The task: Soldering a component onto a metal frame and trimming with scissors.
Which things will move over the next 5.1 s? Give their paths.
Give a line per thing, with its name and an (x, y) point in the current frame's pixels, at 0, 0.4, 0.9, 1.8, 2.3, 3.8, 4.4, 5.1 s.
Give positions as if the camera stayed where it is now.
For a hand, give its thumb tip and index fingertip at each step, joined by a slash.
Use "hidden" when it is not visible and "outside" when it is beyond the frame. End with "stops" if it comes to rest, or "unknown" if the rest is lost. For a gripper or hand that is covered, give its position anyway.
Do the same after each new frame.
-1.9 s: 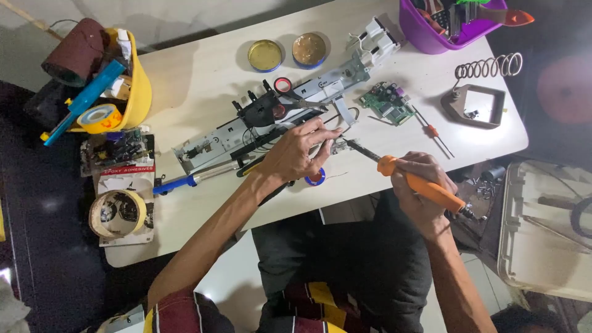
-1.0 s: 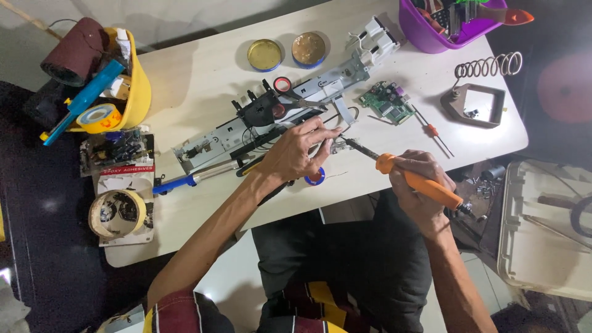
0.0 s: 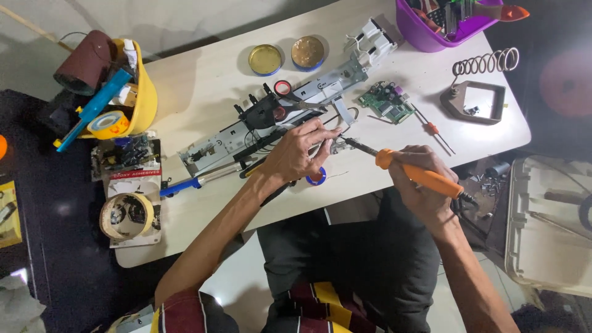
orange soldering iron: (406, 169) (399, 180) (415, 172) (407, 170) (408, 170) (429, 172) (413, 170) (408, 168)
right hand: (391, 161)/(398, 155) (379, 179)/(383, 168) (400, 165)/(409, 158) (392, 164)/(399, 156) (393, 163)/(398, 156) (418, 162)/(405, 165) (396, 163)/(403, 154) (392, 160)/(400, 154)

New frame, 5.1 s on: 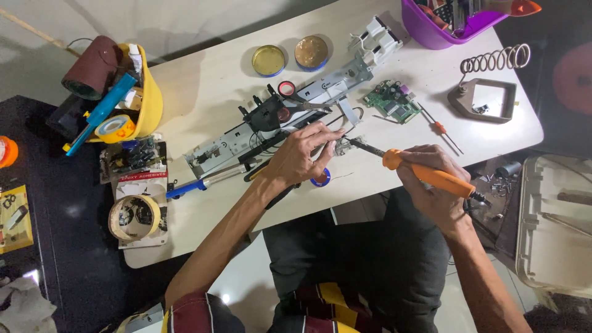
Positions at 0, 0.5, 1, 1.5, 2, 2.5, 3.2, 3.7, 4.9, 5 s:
orange soldering iron: (413, 170) (411, 170) (440, 168) (417, 168) (414, 166) (415, 165) (412, 168) stops
right hand: (397, 161)/(405, 156) (394, 163)/(402, 156) (430, 161)/(435, 158) (401, 159)/(410, 156) (398, 156)/(405, 153) (399, 156)/(406, 152) (397, 159)/(404, 154) (396, 156)/(403, 150) (394, 158)/(403, 152) (394, 162)/(400, 155)

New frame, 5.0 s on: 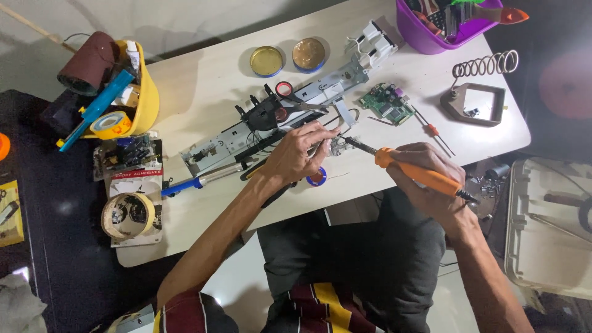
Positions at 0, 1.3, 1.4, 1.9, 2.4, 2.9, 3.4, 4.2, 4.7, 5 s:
right hand: (389, 161)/(395, 154) (390, 161)/(395, 156) (390, 160)/(395, 155) (389, 160)/(394, 153) (390, 159)/(395, 154) (390, 158)/(395, 153) (389, 159)/(396, 152) (397, 152)/(400, 147) stops

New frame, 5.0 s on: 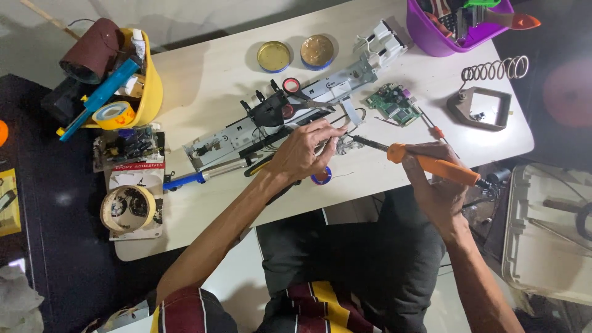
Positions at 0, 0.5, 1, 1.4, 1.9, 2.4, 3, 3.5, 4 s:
orange soldering iron: (419, 162) (419, 162) (416, 165) (411, 172) (411, 170) (412, 168) (410, 167) (443, 174) (518, 234)
small circuit board with white ribbon cable: (347, 145) (346, 145) (347, 144) (346, 144) (346, 145) (347, 145) (347, 144) (332, 152) (365, 147)
left hand: (335, 139)/(345, 137) (334, 139)/(347, 135) (335, 140)/(345, 137) (335, 140)/(345, 138) (336, 140)/(345, 139) (337, 140)/(344, 138) (335, 140)/(344, 139) (331, 133)/(341, 131) (307, 149)/(316, 137)
right hand: (407, 155)/(409, 148) (407, 155)/(409, 149) (400, 159)/(407, 152) (395, 170)/(397, 159) (394, 164)/(400, 156) (392, 164)/(399, 158) (391, 163)/(397, 153) (422, 176)/(425, 165) (517, 231)/(524, 227)

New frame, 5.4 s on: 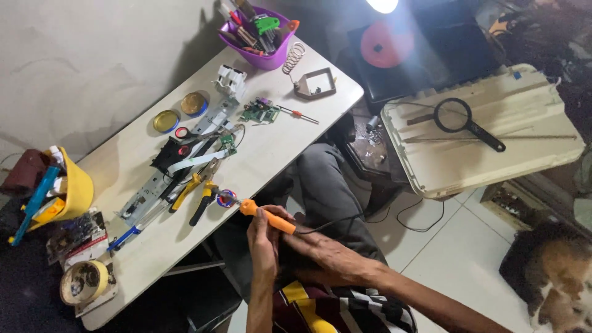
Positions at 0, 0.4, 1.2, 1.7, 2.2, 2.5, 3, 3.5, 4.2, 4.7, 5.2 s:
orange soldering iron: (259, 213) (302, 211) (321, 211) (328, 210) (325, 216) (306, 224) (296, 224) (298, 226) (300, 223) (300, 223) (294, 219)
metal file with brown handle: hidden hidden hidden (366, 168) (356, 180) (324, 190) (331, 168) (361, 158) (405, 156) hidden hidden
left hand: (259, 210)/(280, 213) (301, 218)/(320, 204) (322, 218)/(338, 215) (324, 215)/(341, 224) (319, 220)/(334, 235) (300, 230)/(315, 245) (291, 234)/(305, 244) (293, 232)/(308, 244) (297, 231)/(311, 240) (294, 230)/(310, 239) (291, 228)/(307, 236)
right hand: (299, 270)/(279, 236) (355, 140)/(359, 132) (358, 130)/(362, 133) (378, 177)/(375, 169) (360, 198)/(359, 182) (342, 214)/(335, 188) (342, 191)/(332, 185) (364, 191)/(351, 178) (387, 177)/(389, 163) (453, 222)/(468, 229) (466, 293)/(471, 290)

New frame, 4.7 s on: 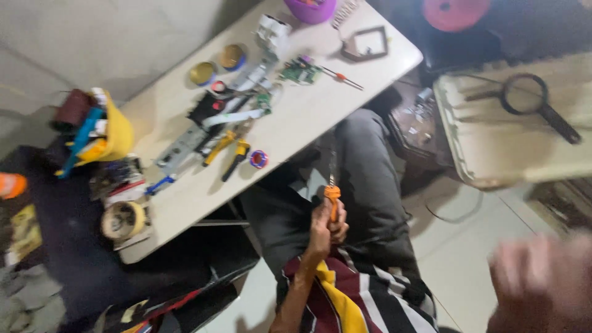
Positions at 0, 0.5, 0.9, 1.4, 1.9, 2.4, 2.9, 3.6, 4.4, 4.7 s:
orange soldering iron: (332, 194) (327, 189) (322, 188) (311, 190) (301, 191) (306, 191) (313, 197) (299, 193) (304, 195) (306, 196)
metal file with brown handle: hidden hidden hidden (327, 154) (314, 159) (319, 156) (327, 147) (320, 162) (320, 159) (320, 155)
left hand: (326, 200)/(341, 211) (323, 198)/(339, 208) (317, 196)/(334, 204) (309, 197)/(322, 209) (295, 196)/(310, 212) (301, 195)/(316, 211) (305, 202)/(317, 219) (291, 196)/(306, 212) (296, 200)/(309, 218) (299, 199)/(310, 218)
right hand: (511, 203)/(530, 213) (512, 287)/(519, 284) (432, 190)/(434, 184) (344, 172)/(336, 151) (327, 179)/(319, 156) (329, 174)/(323, 151) (337, 167)/(333, 146) (329, 177)/(337, 174) (326, 176)/(336, 174) (328, 171)/(337, 167)

